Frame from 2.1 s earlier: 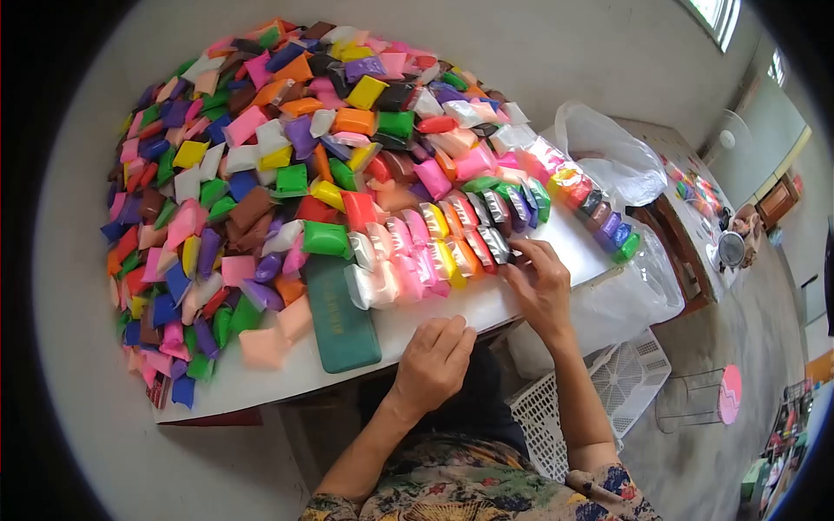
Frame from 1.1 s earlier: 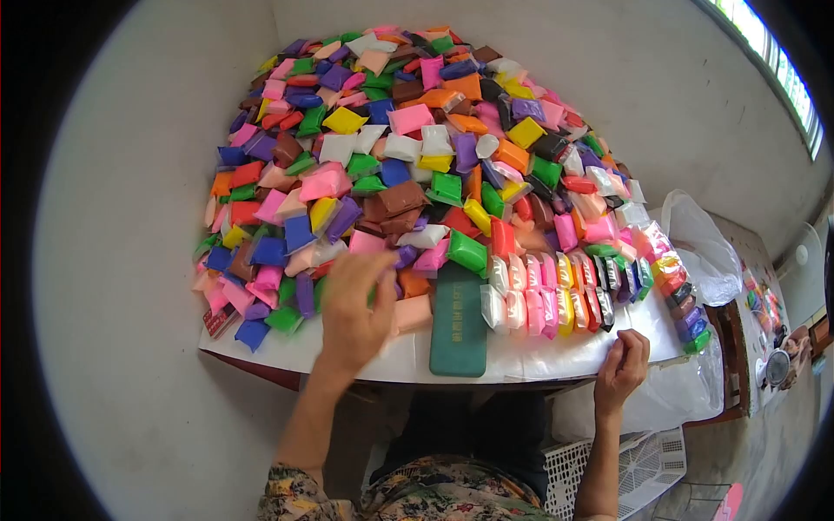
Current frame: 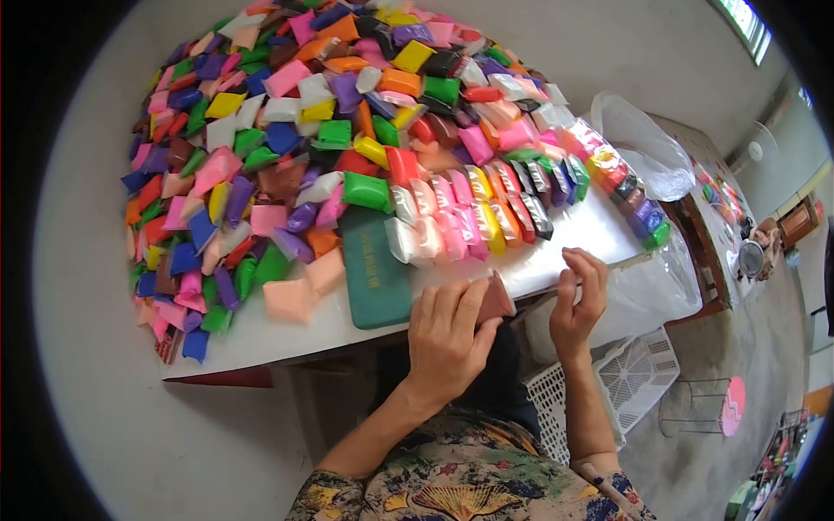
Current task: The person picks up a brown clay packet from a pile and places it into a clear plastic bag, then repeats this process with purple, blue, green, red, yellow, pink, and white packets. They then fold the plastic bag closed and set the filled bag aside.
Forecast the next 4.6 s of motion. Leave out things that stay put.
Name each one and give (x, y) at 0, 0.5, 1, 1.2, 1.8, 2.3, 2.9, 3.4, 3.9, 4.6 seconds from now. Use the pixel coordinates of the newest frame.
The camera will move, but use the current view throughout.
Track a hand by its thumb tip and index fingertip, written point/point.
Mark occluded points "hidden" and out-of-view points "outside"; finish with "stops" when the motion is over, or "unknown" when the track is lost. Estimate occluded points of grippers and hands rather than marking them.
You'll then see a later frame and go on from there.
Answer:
left hand: (489, 321)/(484, 280) (477, 321)/(470, 271) (479, 319)/(475, 300) (481, 320)/(477, 308) (481, 314)/(479, 308) (480, 316)/(480, 306) (477, 317)/(476, 309) (485, 317)/(485, 307) stops
right hand: (566, 271)/(568, 257) (493, 314)/(495, 275) (496, 320)/(500, 274) (501, 324)/(514, 271) (509, 318)/(518, 310) (511, 313)/(519, 313) (504, 321)/(516, 328) (521, 319)/(525, 284) (495, 323)/(497, 280) (516, 320)/(522, 321)

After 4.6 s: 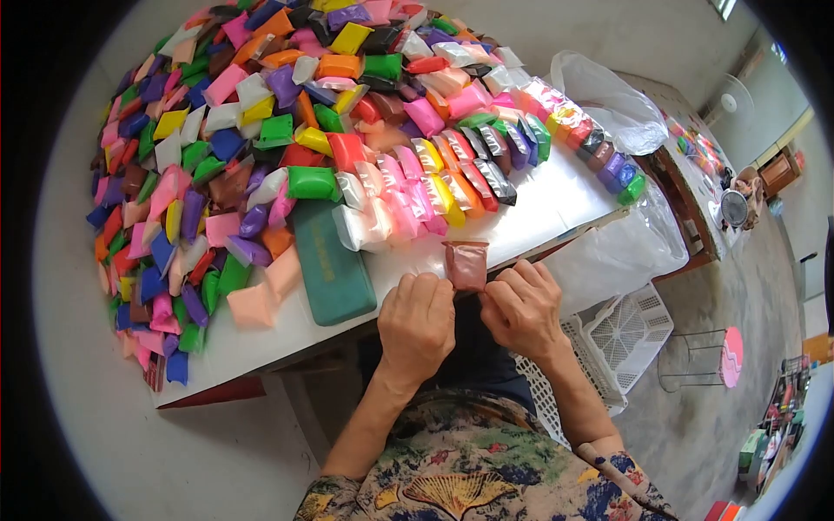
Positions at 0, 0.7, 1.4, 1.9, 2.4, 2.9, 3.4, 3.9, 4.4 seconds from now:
brown clay packet: (467, 264) (524, 280) (548, 191) (527, 182) (511, 181) stops
left hand: (447, 297)/(446, 287) (499, 328)/(504, 316) (439, 287)/(450, 267) (439, 288)/(452, 270) (439, 288)/(452, 270) (439, 289)/(451, 272) (443, 311)/(455, 292) (282, 276)/(275, 255) (244, 191)/(242, 176)
right hand: (486, 295)/(492, 296) (506, 306)/(507, 271) (542, 213)/(543, 172) (536, 202)/(526, 165) (532, 195)/(529, 170) (523, 197)/(528, 177) (526, 199)/(533, 179) (537, 213)/(541, 200) (537, 212)/(539, 207)

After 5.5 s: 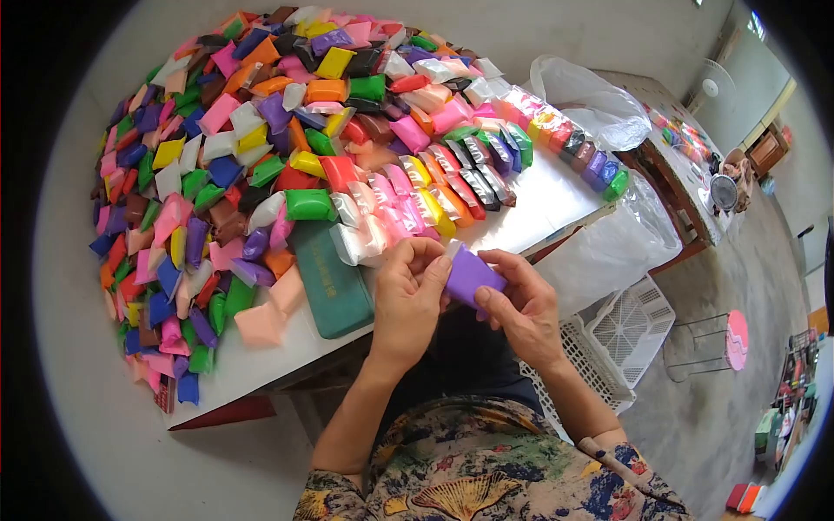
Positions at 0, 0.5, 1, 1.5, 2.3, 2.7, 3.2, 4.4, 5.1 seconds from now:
purple clay packet: (472, 277) (456, 274) (449, 272) (446, 273) (450, 268) (455, 270) (465, 279) (532, 187) (510, 178)
left hand: (445, 257)/(445, 251) (449, 311)/(439, 293) (438, 306)/(435, 296) (439, 306)/(435, 296) (438, 298)/(433, 296) (437, 298)/(432, 298) (441, 314)/(444, 295) (440, 294)/(445, 276) (439, 293)/(444, 276)
right hand: (475, 293)/(478, 258) (468, 292)/(472, 261) (468, 296)/(476, 280) (468, 297)/(476, 290) (466, 293)/(480, 294) (470, 296)/(484, 297) (484, 285)/(488, 282) (540, 209)/(534, 171) (527, 195)/(525, 179)

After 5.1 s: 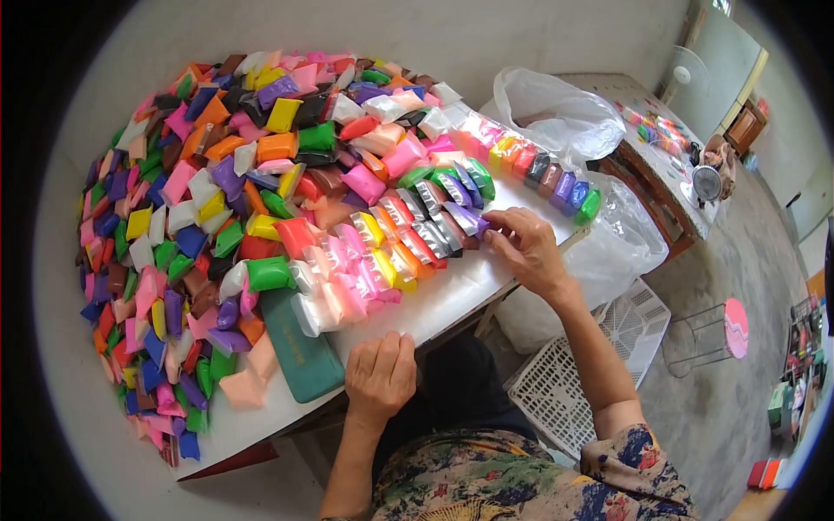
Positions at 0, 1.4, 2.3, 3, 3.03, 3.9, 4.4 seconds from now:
blue clay packet: (192, 241) (192, 241) (192, 241) (192, 241) (192, 241) (180, 250) (172, 257)
left hand: (404, 350)/(406, 336) (352, 408)/(350, 395) (271, 399)/(268, 388) (186, 348)/(179, 335) (181, 345)/(173, 333) (201, 239)/(190, 231) (166, 270)/(160, 262)
right hand: (489, 236)/(485, 219) (492, 271)/(496, 252) (491, 284)/(496, 255) stops

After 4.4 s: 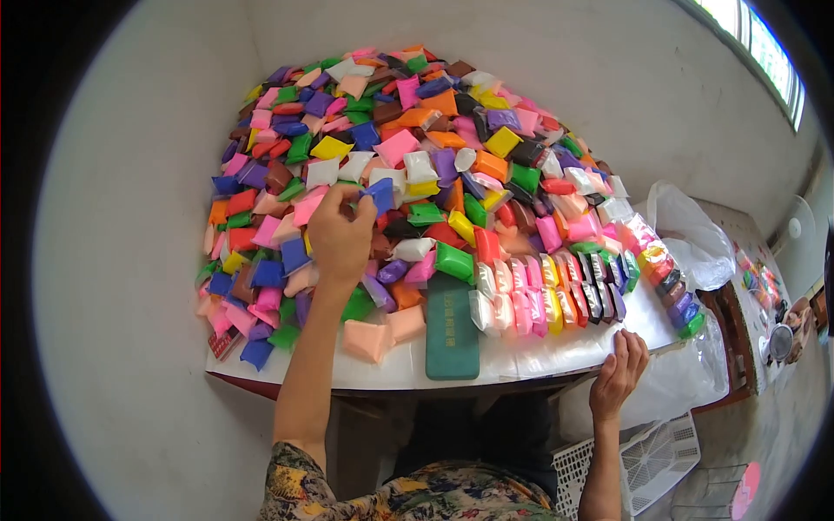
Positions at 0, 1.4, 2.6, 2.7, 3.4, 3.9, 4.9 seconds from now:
blue clay packet: (378, 197) (547, 358) stops
left hand: (367, 203)/(363, 193) (523, 377)/(527, 371) stops
right hand: (614, 354)/(620, 334) (544, 382)/(558, 359) (558, 383)/(567, 386) (563, 384)/(571, 377) (544, 386)/(558, 356) (535, 388)/(547, 351) (552, 385)/(561, 383)

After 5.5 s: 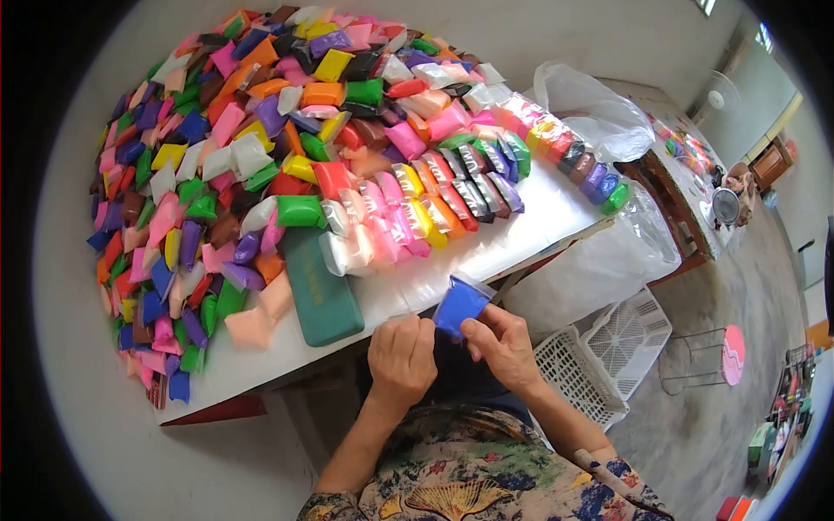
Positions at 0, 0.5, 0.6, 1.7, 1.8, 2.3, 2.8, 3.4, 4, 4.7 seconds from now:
blue clay packet: (461, 307) (557, 211) (551, 198) (521, 184) stops
green clay packet: (300, 211) (300, 211) (300, 211) (300, 211) (300, 211) (303, 214) (302, 260) (424, 294) (423, 297) (437, 290)
left hand: (424, 334)/(427, 317) (443, 308)/(448, 292) (443, 305)/(447, 290) (434, 339)/(443, 311) (418, 353)/(423, 322) (296, 232)/(295, 188) (299, 293)/(282, 244) (435, 316)/(410, 280) (421, 330)/(402, 293) (421, 318)/(415, 307)
right hand: (459, 323)/(459, 326) (551, 227)/(564, 215) (545, 214)/(558, 201) (535, 211)/(541, 188) (544, 217)/(550, 192) (540, 225)/(539, 214) (539, 235)/(540, 219) (424, 318)/(428, 275) (439, 320)/(430, 277) (452, 318)/(463, 296)

